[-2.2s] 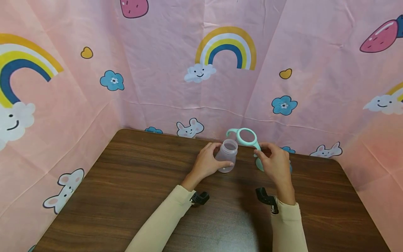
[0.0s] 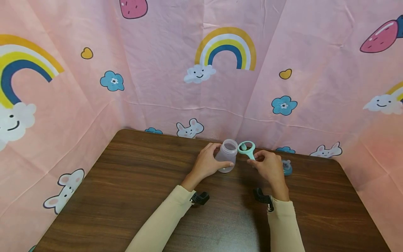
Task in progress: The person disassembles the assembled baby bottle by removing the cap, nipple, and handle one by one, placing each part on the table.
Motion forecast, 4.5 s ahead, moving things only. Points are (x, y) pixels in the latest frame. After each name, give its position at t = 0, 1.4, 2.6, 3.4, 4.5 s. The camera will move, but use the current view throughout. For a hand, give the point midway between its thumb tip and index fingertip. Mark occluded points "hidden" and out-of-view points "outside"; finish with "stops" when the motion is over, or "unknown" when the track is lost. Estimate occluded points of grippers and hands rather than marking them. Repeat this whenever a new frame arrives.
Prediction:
right hand: (245, 160) (240, 165) stops

